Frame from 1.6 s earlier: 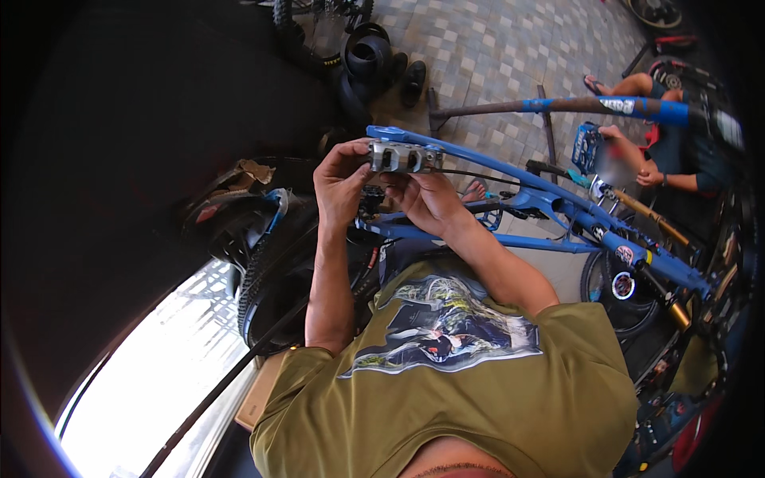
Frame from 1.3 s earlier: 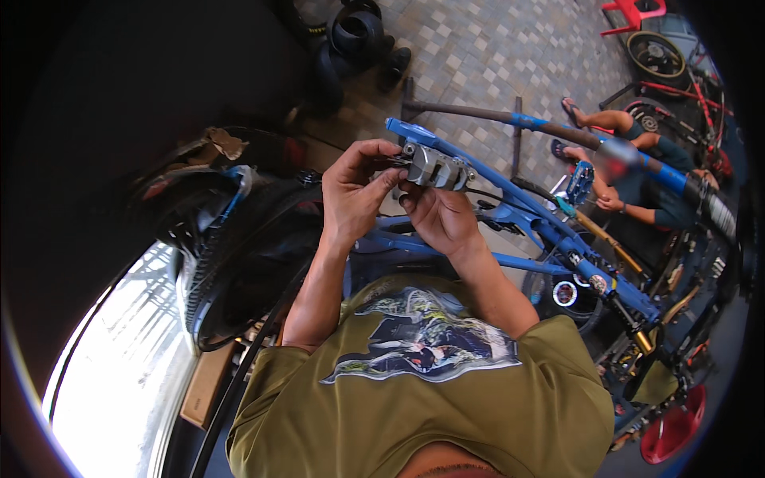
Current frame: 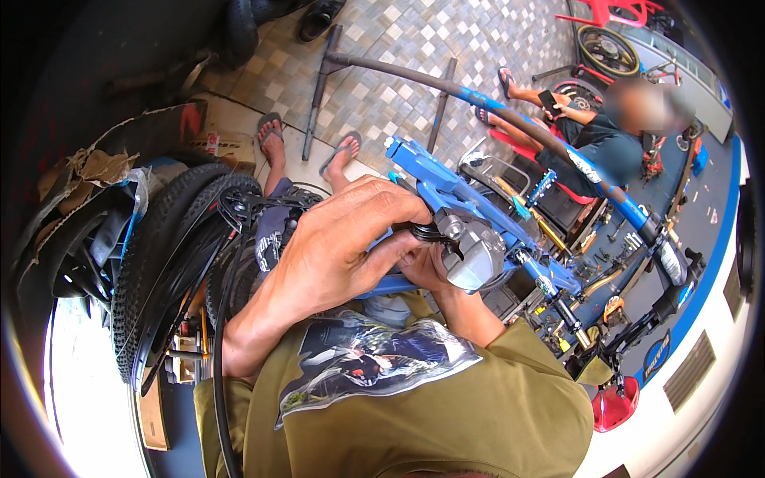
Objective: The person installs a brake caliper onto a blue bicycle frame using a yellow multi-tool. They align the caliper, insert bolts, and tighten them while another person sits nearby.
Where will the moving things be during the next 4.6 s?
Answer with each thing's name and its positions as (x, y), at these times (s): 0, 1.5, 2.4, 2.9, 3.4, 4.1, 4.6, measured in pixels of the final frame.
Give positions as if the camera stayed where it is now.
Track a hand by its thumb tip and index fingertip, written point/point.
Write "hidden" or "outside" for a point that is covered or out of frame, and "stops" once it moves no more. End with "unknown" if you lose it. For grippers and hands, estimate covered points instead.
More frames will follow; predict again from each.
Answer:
silver brake caliper: (471, 249) (472, 240) (484, 249) (488, 269) (484, 257) stops
small black brake pads: (424, 232) (430, 227) (433, 237) (424, 235) (440, 231) stops
left hand: (406, 240)/(419, 214) (402, 240)/(413, 213) (423, 246)/(423, 222) (423, 247)/(419, 220) (412, 237)/(427, 213) stops
right hand: (416, 234)/(401, 207) (450, 230)/(423, 197) (448, 243)/(410, 202) (411, 255)/(409, 239) (401, 247)/(404, 219) (427, 231)/(417, 212) (448, 216)/(423, 223)

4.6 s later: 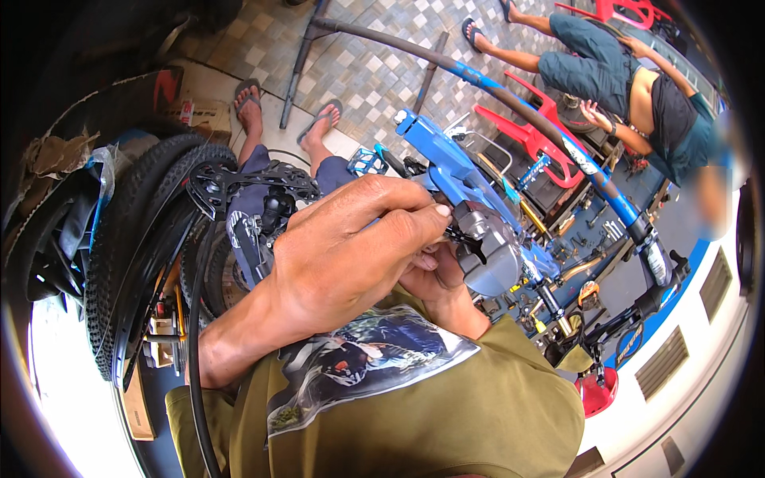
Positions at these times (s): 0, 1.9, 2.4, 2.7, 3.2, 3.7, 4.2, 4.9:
small black brake pads: (453, 231) (459, 350) (469, 335) (477, 320) (474, 331) (465, 328) (481, 317) (481, 321)
yellow folding multi-tool: hidden hidden hidden hidden hidden (467, 350) (458, 334) (462, 344)
left hand: (418, 231)/(439, 215) (458, 350)/(460, 346) (468, 335)/(466, 330) (476, 319)/(475, 316) (474, 333)/(474, 330) (465, 330)/(464, 327) (482, 319)/(481, 315) (481, 322)/(481, 318)
right hand: (449, 203)/(420, 209) (453, 355)/(457, 352) (465, 342)/(467, 340) (473, 328)/(475, 325) (461, 339)/(462, 336) (458, 342)/(458, 340) (454, 331)/(453, 332) (460, 340)/(459, 337)

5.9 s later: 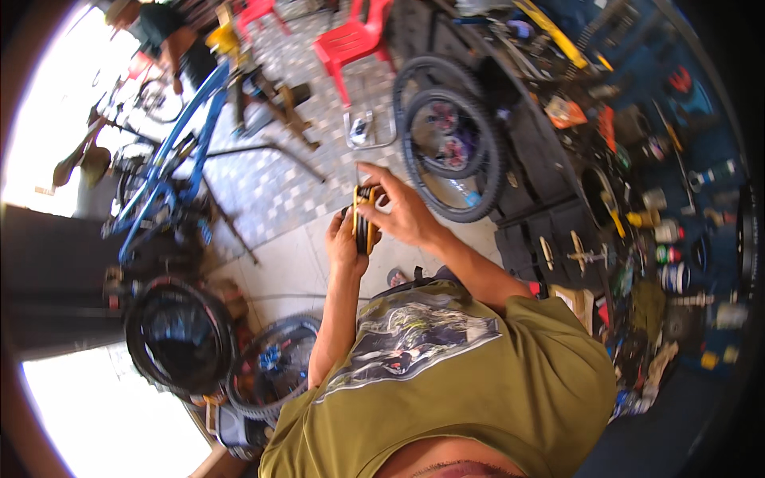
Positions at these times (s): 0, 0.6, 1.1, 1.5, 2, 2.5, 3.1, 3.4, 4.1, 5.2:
small black brake pads: (347, 214) (249, 246) (189, 237) (184, 236) (157, 277) (139, 278) (121, 267) (118, 251) (115, 240) (124, 240)
yellow folding multi-tool: (363, 219) (257, 242) (188, 222) (178, 218) (145, 269) (126, 279) (109, 264) (107, 250) (103, 226) (114, 215)
left hand: (349, 209)/(355, 211) (252, 243)/(252, 243) (190, 234)/(188, 238) (181, 234)/(186, 235) (156, 276)/(158, 276) (136, 274)/(140, 271) (118, 263)/(122, 261) (118, 249)/(120, 248) (114, 239)/(116, 237) (125, 239)/(123, 238)
right hand: (361, 208)/(361, 168) (248, 209)/(249, 209) (193, 216)/(195, 215) (176, 195)/(177, 200) (142, 268)/(139, 255) (131, 279)/(118, 270) (114, 260)/(101, 255) (102, 234)/(106, 237) (97, 206)/(101, 201) (116, 219)/(123, 211)

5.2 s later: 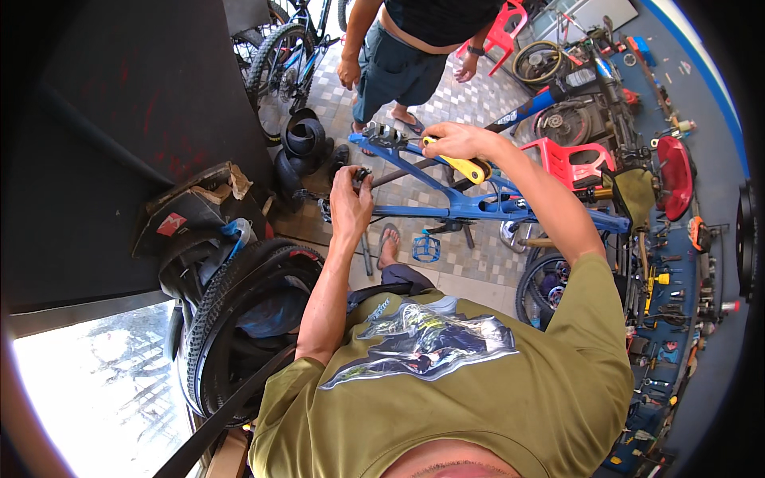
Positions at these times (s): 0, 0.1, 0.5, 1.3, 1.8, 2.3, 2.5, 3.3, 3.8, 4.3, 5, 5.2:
yellow folding multi-tool: (457, 160) (455, 159) (455, 146) (441, 167) (416, 171) (428, 171) (448, 155) (421, 108) (412, 120) (415, 132) (331, 65) (376, 66)
right hand: (428, 154)/(425, 147) (425, 154)/(424, 148) (418, 144)/(422, 150) (409, 156)/(417, 157) (399, 137)/(401, 148) (406, 152)/(411, 156) (427, 160)/(427, 157) (393, 125)/(387, 106) (378, 131)/(378, 116) (392, 139)/(389, 116) (354, 106)/(348, 106) (385, 74)/(367, 54)

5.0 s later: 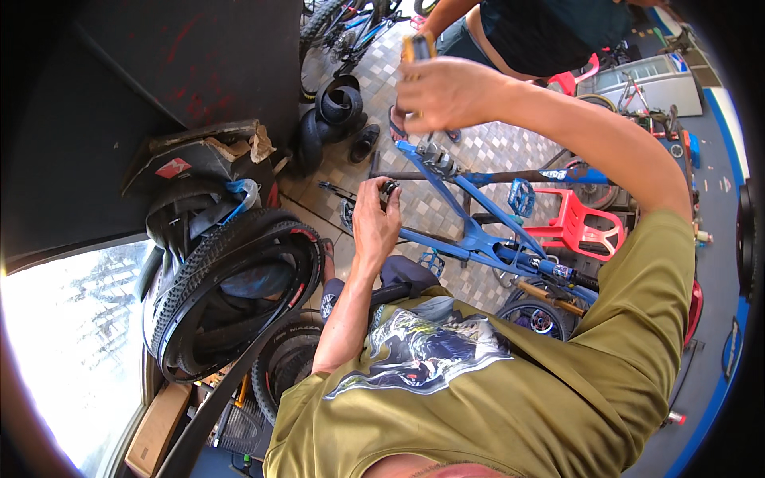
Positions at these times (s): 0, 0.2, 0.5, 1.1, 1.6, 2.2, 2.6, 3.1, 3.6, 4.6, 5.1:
yellow folding multi-tool: (417, 57) (466, 82) (487, 154) (475, 163) (458, 66) (518, 189) (510, 203) (502, 199) (508, 192) (510, 185) (518, 114)
right hand: (424, 113)/(417, 110) (472, 94)/(461, 64) (455, 154)/(446, 126) (441, 159)/(448, 135) (445, 134)/(436, 130) (488, 172)/(493, 159) (481, 189)/(480, 179) (471, 187)/(476, 167) (469, 169)/(468, 183) (492, 182)/(473, 163) (497, 169)/(476, 142)

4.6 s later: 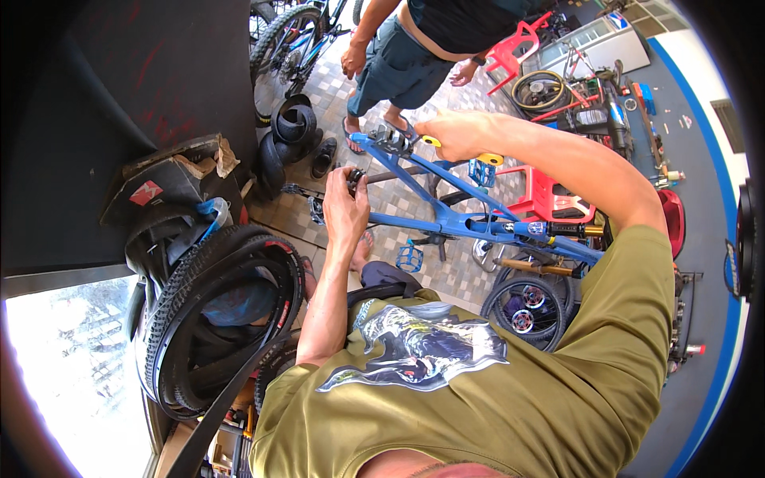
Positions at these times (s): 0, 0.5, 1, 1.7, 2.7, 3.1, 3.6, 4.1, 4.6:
small black brake pads: (355, 177) (350, 176) (353, 175) (353, 175) (358, 178) (351, 176) (439, 240) (501, 339) (535, 336)
yellow folding multi-tool: (464, 151) (457, 84) (489, 84) (436, 165) (415, 133) (410, 142) (477, 350) (425, 413) (447, 404)
left hand: (363, 178)/(353, 172) (358, 177)/(346, 172) (361, 177)/(351, 171) (361, 179)/(351, 172) (365, 180)/(357, 171) (359, 180)/(351, 172) (445, 247)/(439, 237) (502, 341)/(501, 333) (536, 340)/(534, 335)
right hand: (446, 151)/(425, 138) (448, 137)/(423, 118) (450, 102)/(439, 84) (418, 158)/(412, 139) (399, 144)/(372, 130) (411, 146)/(404, 125) (471, 349)/(477, 342) (419, 409)/(424, 406) (449, 401)/(447, 401)

